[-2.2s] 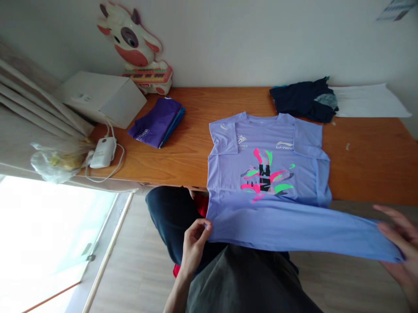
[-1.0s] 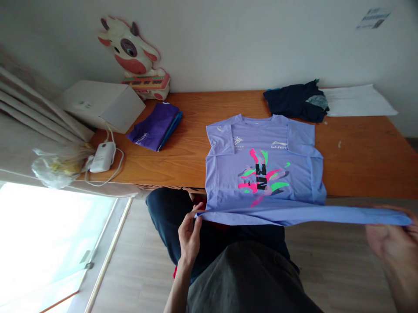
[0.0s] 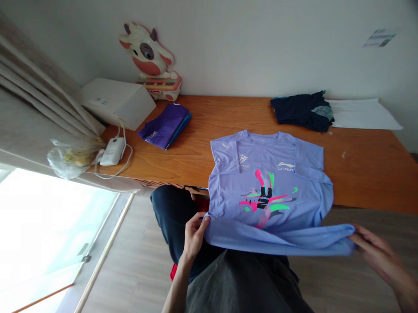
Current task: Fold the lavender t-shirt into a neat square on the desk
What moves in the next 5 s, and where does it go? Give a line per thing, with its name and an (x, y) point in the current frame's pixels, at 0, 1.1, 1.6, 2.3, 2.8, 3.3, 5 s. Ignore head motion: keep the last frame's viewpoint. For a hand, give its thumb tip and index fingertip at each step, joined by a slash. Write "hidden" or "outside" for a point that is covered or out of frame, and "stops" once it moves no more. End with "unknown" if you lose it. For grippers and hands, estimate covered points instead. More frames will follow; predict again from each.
lavender t-shirt: (270, 195) (267, 167) (267, 166) (266, 166) (269, 168) (268, 163) (239, 164)
left hand: (210, 218)/(211, 220) (216, 133)/(212, 132) (206, 177)/(204, 177) (212, 189)/(211, 188) (215, 185)/(213, 189) (207, 168)/(202, 167) (174, 169)/(170, 170)
right hand: (347, 238)/(348, 227) (316, 137)/(319, 142) (336, 196)/(337, 196) (328, 203)/(330, 208) (325, 202)/(329, 208) (336, 182)/(343, 177) (301, 159)/(301, 162)

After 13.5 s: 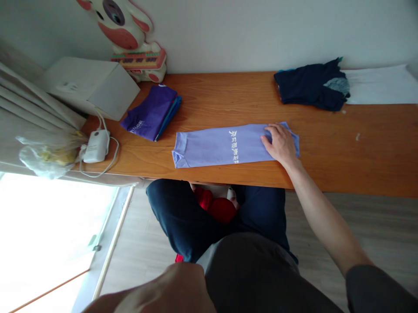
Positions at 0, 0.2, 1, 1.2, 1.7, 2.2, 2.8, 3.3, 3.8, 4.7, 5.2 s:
lavender t-shirt: (235, 145) (235, 145) (235, 145) (235, 145) (235, 145) (235, 145) (235, 145) (235, 145) (234, 154) (226, 162) (236, 161)
right hand: (263, 136)/(263, 129) (263, 136)/(263, 128) (255, 139)/(260, 124) (267, 139)/(273, 125) (216, 151)/(216, 135) (246, 148)/(249, 130) (231, 151)/(227, 130) (215, 158)/(212, 138) (214, 161)/(213, 142) (240, 146)/(225, 142) unknown

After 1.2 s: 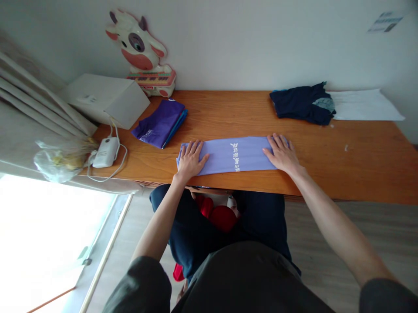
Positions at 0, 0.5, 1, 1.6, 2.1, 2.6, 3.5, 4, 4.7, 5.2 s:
lavender t-shirt: (236, 156) (236, 156) (236, 156) (236, 156) (236, 156) (237, 160) (231, 166) (239, 166) (247, 165) (249, 166)
left hand: (208, 155)/(203, 142) (206, 155)/(203, 143) (197, 155)/(195, 144) (177, 172)/(168, 160) (188, 179)/(174, 174) (192, 176)/(195, 174) (177, 192)/(178, 184) (268, 197)/(260, 173) (260, 204)/(258, 204) (255, 198)/(250, 208)
right hand: (266, 148)/(270, 136) (219, 158)/(219, 144) (246, 156)/(249, 140) (233, 158)/(229, 139) (218, 164)/(216, 146) (217, 167)/(216, 150) (242, 154)/(228, 150) unknown

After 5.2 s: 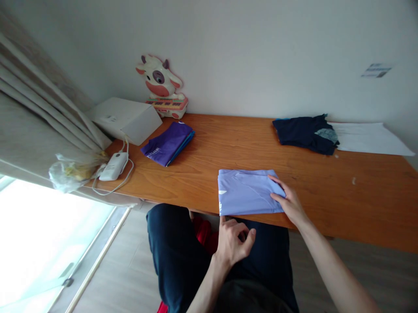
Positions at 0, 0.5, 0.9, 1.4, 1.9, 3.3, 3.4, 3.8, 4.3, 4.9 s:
left hand: (254, 230)/(249, 241) (240, 224)/(238, 244) (234, 220)/(235, 242) (245, 189)/(236, 172) (245, 190)/(236, 172) (251, 194)/(236, 173) (251, 195)/(236, 173) (250, 195)/(236, 173) (250, 195)/(236, 173) (194, 223)/(192, 221)
right hand: (271, 193)/(269, 176) (274, 193)/(271, 177) (275, 193)/(274, 176) (255, 184)/(255, 170) (256, 184)/(265, 169) (270, 194)/(265, 191) (270, 196)/(264, 196) (275, 201)/(268, 198) (272, 198)/(266, 185) (272, 198)/(265, 186)

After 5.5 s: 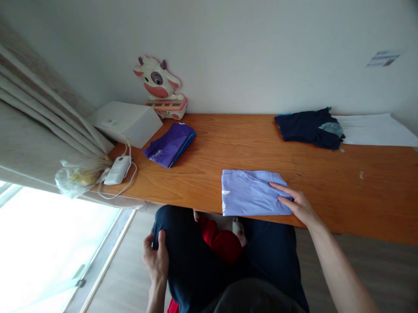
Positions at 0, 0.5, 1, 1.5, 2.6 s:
left hand: (162, 232)/(157, 235) (179, 227)/(155, 225) (176, 226)/(155, 232) (178, 225)/(155, 223) (173, 225)/(154, 224)

